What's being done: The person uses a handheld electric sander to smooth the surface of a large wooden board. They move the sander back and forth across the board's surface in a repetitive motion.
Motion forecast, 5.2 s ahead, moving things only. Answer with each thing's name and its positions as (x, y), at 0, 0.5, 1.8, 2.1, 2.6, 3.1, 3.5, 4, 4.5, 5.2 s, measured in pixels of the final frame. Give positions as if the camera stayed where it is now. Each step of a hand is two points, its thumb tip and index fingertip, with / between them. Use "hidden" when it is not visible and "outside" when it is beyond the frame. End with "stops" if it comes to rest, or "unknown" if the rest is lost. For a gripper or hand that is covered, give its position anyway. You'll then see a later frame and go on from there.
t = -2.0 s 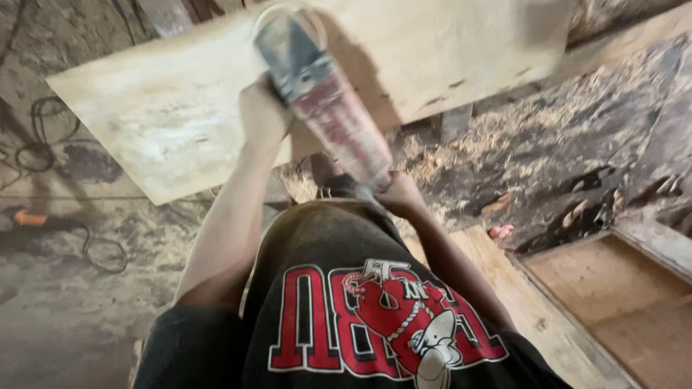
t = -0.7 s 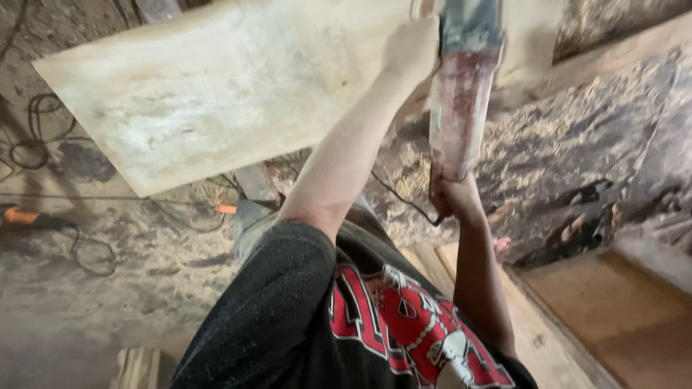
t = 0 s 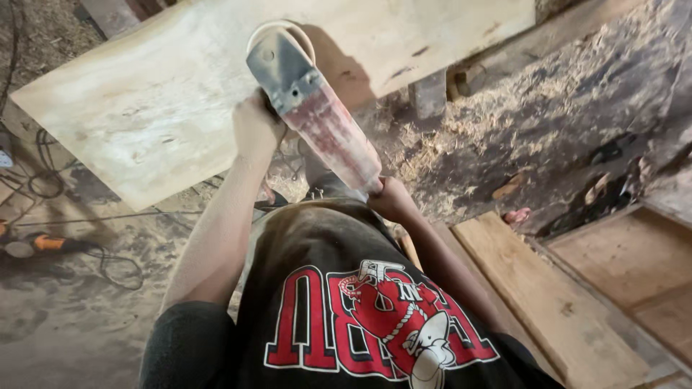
red and grey electric disc sander: (319, 121) (444, 118) (388, 118) (407, 112) (443, 89) (412, 92) (389, 103) (362, 129) (462, 91) (419, 109)
left hand: (290, 100)/(280, 100) (404, 87)/(400, 79) (353, 110)/(346, 105) (373, 101)/(364, 94) (392, 58)/(389, 56) (357, 64)/(353, 65) (341, 88)/(334, 82) (330, 120)/(317, 116) (410, 64)/(407, 59) (367, 90)/(361, 81)
right hand: (373, 198)/(375, 192) (437, 203)/(440, 200) (432, 196)/(436, 182) (441, 196)/(444, 191) (452, 182)/(453, 179) (432, 185)/(436, 184) (421, 189)/(423, 185) (420, 198)/(425, 191) (464, 189)/(466, 187) (436, 197)/(437, 192)

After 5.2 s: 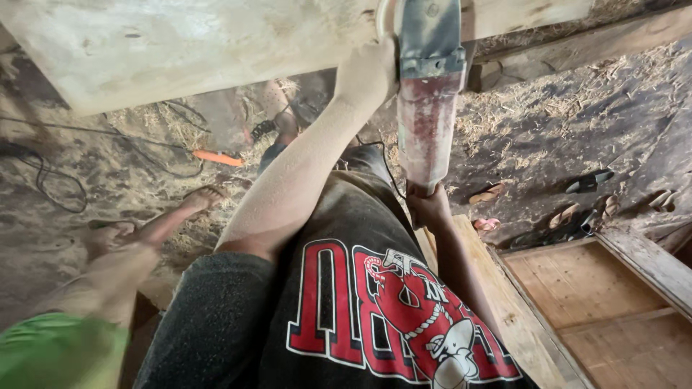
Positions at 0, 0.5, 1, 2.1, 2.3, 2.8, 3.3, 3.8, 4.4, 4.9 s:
red and grey electric disc sander: (428, 102) (394, 96) (343, 99) (471, 120) (508, 120) (532, 108) (492, 92) (437, 72) (357, 70) (296, 65)
left hand: (385, 59)/(381, 46) (349, 57)/(342, 48) (303, 76)/(299, 74) (443, 81)/(438, 70) (481, 67)/(481, 61) (518, 47)/(520, 44) (460, 41)/(460, 36) (392, 38)/(388, 21) (299, 40)/(295, 31) (252, 51)/(242, 40)
right hand: (409, 197)/(413, 193) (389, 191)/(395, 185) (378, 197)/(383, 184) (443, 207)/(448, 207) (465, 204)/(466, 207) (472, 198)/(475, 193) (447, 190)/(449, 189) (416, 171)/(420, 180) (388, 165)/(394, 154) (366, 157)/(374, 132)

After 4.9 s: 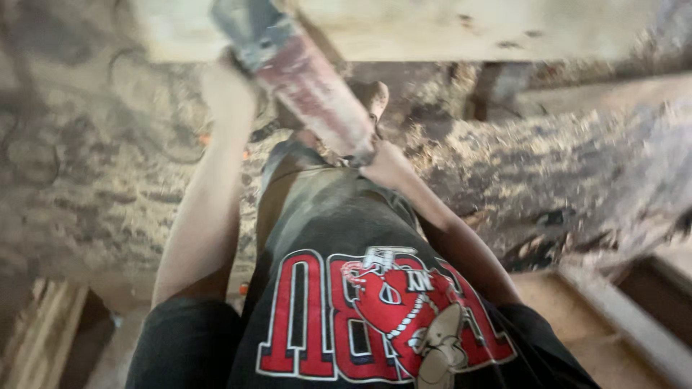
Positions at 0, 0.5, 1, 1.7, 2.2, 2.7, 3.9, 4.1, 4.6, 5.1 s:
red and grey electric disc sander: (298, 78) (406, 90) (526, 116) (431, 67) (322, 60) (278, 73) (475, 57) (505, 53) (387, 6) outside
left hand: (257, 63)/(247, 52) (372, 63)/(370, 52) (505, 54)/(503, 57) (381, 25)/(379, 20) (265, 47)/(259, 35) (239, 68)/(227, 59) outside outside outside outside
right hand: (365, 169)/(371, 145) (418, 191)/(427, 182) (475, 206)/(476, 206) (421, 161)/(428, 153) (380, 152)/(382, 153) (354, 160)/(357, 152) (429, 160)/(429, 154) (450, 153)/(451, 146) (381, 128)/(381, 121) (301, 107)/(293, 96)

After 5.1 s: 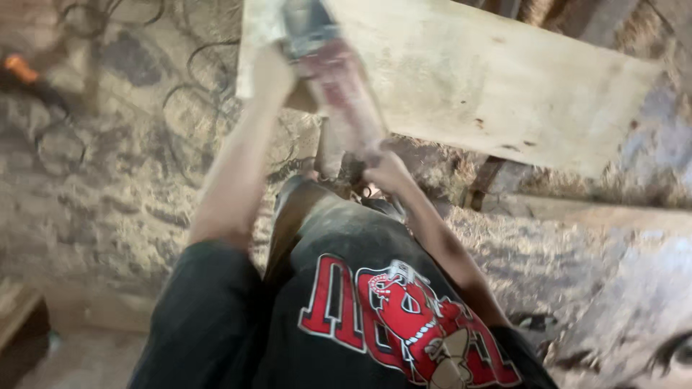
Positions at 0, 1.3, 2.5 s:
red and grey electric disc sander: (333, 80) (609, 114) (309, 41)
left hand: (292, 58)/(284, 39) (609, 43)/(605, 44) (280, 6)/(260, 0)
right hand: (368, 173)/(361, 162) (543, 202)/(543, 191) (355, 140)/(360, 143)

